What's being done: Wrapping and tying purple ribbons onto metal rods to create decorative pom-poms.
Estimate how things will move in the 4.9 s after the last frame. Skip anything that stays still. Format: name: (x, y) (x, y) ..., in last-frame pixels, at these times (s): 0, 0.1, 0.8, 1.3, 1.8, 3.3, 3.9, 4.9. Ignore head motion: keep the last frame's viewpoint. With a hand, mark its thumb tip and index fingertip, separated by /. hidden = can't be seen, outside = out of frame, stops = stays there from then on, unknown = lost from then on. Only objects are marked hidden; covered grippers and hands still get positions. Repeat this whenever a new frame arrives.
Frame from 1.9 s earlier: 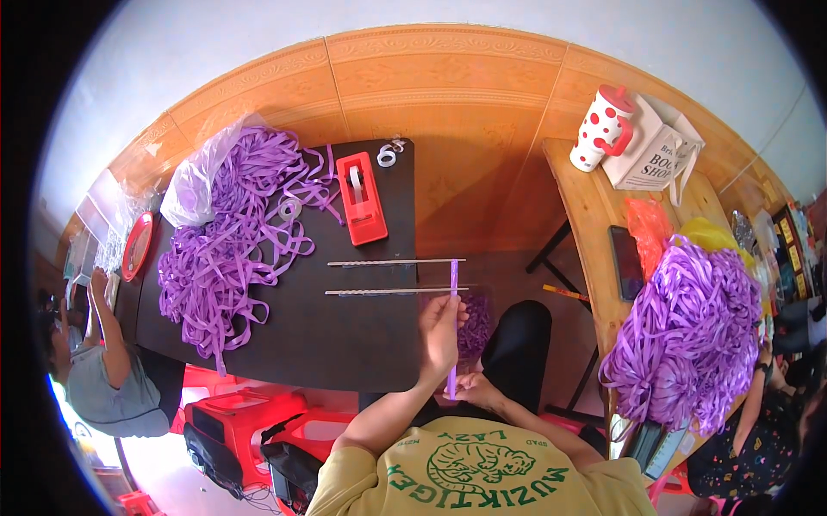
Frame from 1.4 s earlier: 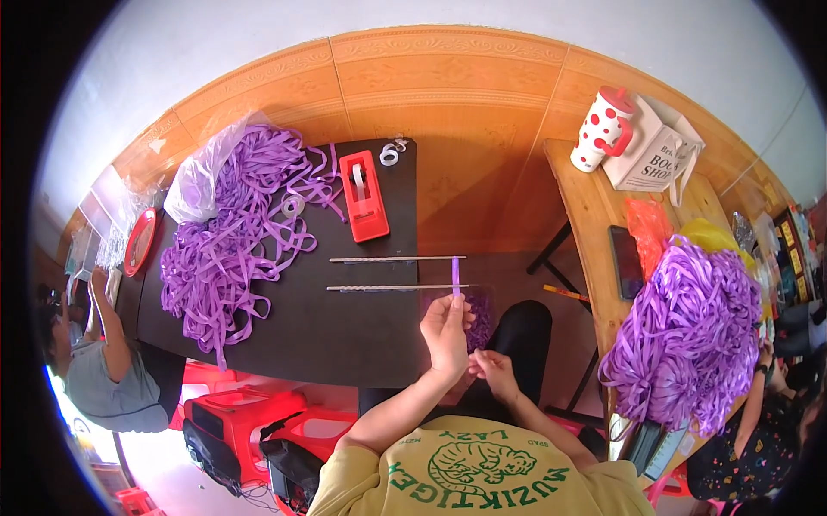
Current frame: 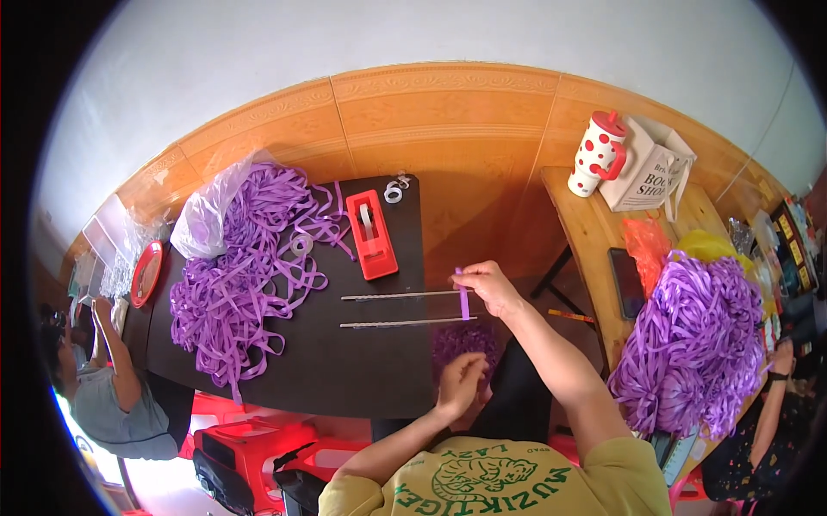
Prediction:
purple ribbon: (464, 299) (466, 300) (463, 306) (456, 311) (458, 324) (468, 338) (470, 344) (466, 288)
left hand: (482, 363)/(486, 357) (471, 343)/(471, 333) (463, 300)/(464, 289) (462, 295)/(464, 290) (461, 295)/(462, 291) (471, 379)/(476, 384) (466, 388)/(479, 391) (464, 301)/(456, 282)
right hand: (456, 276)/(456, 281) (455, 281)/(456, 286) (465, 303)/(463, 305) (475, 348)/(475, 334) (468, 368)/(467, 358) (476, 358)/(470, 348) (469, 356)/(468, 347) (461, 264)/(462, 270)

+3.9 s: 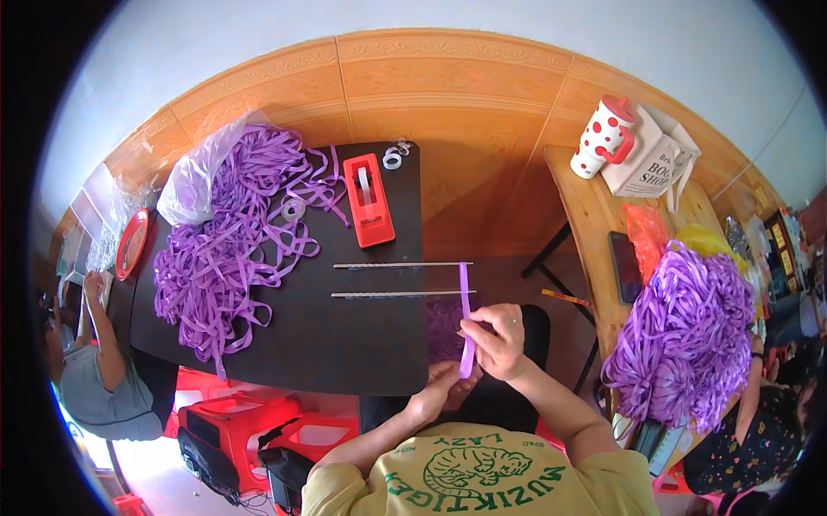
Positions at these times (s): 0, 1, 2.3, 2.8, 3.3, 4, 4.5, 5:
purple ribbon: (467, 320) (463, 261) (458, 279) (462, 287) (461, 286) (469, 300) (466, 285) (463, 270)
left hand: (460, 366)/(472, 370) (461, 275)/(454, 255) (459, 298)/(467, 291) (439, 294)/(463, 291) (432, 280)/(470, 289) (438, 277)/(476, 287) (443, 281)/(471, 277) (448, 286)/(467, 281)
right hand: (467, 333)/(467, 323) (460, 236)/(461, 242) (460, 312)/(458, 313) (461, 310)/(457, 317) (493, 293)/(485, 296) (371, 201)/(377, 210) (373, 201)/(379, 208) (378, 224)/(380, 231)

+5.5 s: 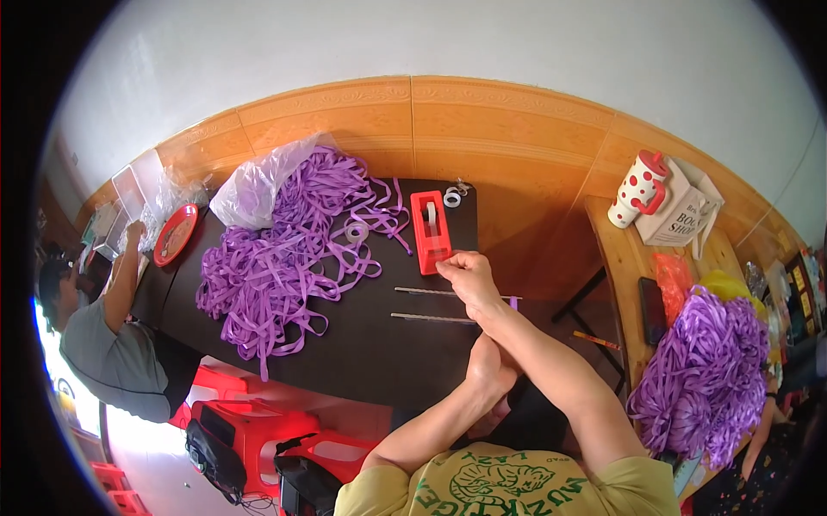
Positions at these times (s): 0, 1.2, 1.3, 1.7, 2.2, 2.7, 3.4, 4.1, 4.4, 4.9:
purple ribbon: (513, 304) (508, 321) (507, 321) (505, 321) (505, 315) (507, 315) (505, 315) (505, 320) (509, 320) (512, 316)
piece of clear tape: (435, 245) (508, 303) (507, 303) (507, 303) (507, 304) (510, 304) (515, 306) hidden hidden hidden
left hand: (497, 320)/(515, 315) (493, 313)/(507, 320) (494, 313)/(504, 321) (490, 307)/(504, 316) (495, 308)/(496, 309) (498, 308)/(500, 306) (499, 307)/(500, 308) (504, 317)/(506, 314) stops
right hand: (438, 264)/(442, 271) (515, 311)/(514, 314) (514, 311)/(513, 315) (513, 308)/(509, 314) (512, 310)/(518, 314) (510, 305)/(520, 315) (522, 308)/(521, 310) (504, 315)/(495, 314) (503, 315)/(495, 311) (531, 307)/(519, 307)

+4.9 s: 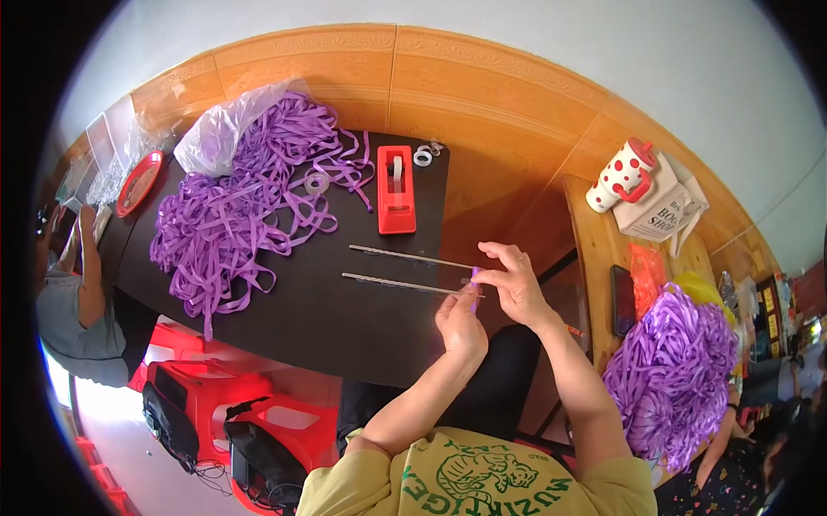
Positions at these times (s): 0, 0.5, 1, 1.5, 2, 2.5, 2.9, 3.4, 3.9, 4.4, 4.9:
left hand: (471, 288)/(472, 290) (476, 287)/(477, 285) (477, 287)/(477, 289) (475, 285)/(476, 285) (471, 287)/(471, 289) (468, 289)/(469, 290) (471, 290)/(474, 295) (513, 395)/(516, 396) (475, 426)/(485, 425) (305, 227)/(305, 216) (318, 195)/(310, 194)
right hand: (496, 280)/(483, 278) (482, 265)/(468, 264) (474, 281)/(471, 281) (478, 276)/(481, 278) (485, 283)/(482, 283) (472, 275)/(470, 253) (478, 271)/(472, 260) (480, 277)/(484, 268) (477, 308)/(480, 304) (465, 366)/(465, 364) (455, 362)/(456, 358)

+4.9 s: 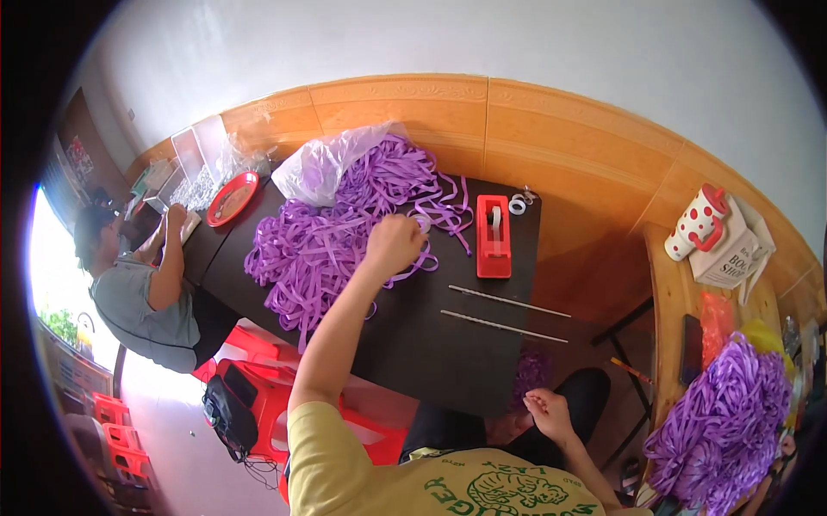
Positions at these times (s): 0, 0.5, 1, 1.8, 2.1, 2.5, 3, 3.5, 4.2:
purple ribbon: (416, 232) (427, 240) (535, 356) (517, 363) (555, 393) (557, 414) (583, 382) (587, 387) (573, 390)
long purple ribbon strand: hidden hidden hidden (411, 308) (447, 327) stops
left hand: (417, 236)/(409, 234) (429, 214)/(423, 218) (545, 305)/(548, 307) (373, 227)/(372, 214) (393, 241)/(389, 222) (521, 390)/(537, 363) (548, 404)/(555, 412) (558, 403)/(566, 396) (558, 390)/(564, 396)
right hand: (528, 400)/(529, 396) (546, 399)/(546, 393) (530, 379)/(535, 331) (555, 363)/(544, 357) (601, 386)/(592, 374) (606, 400)/(606, 381) (628, 352)/(634, 336) (613, 378)/(613, 367) (575, 399)/(578, 384)

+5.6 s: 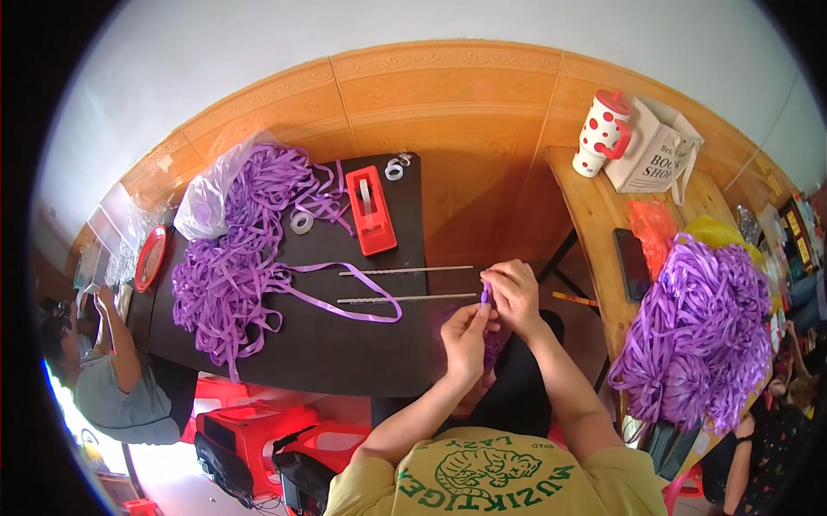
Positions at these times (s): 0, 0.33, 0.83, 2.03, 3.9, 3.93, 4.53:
purple ribbon: (486, 297) (476, 278) (462, 285) (455, 307) (462, 329) (462, 329) (466, 335)
left hand: (485, 307)/(491, 306) (478, 294)/(483, 291) (463, 298)/(469, 296) (459, 337)/(462, 339) (466, 319)/(465, 320) (465, 316)/(465, 316) (467, 301)/(469, 294)
right hand: (493, 286)/(489, 280) (482, 261)/(475, 256) (464, 287)/(461, 282) (461, 345)/(458, 348) (463, 391)/(461, 387) (463, 392)/(461, 389) (458, 406)/(454, 396)

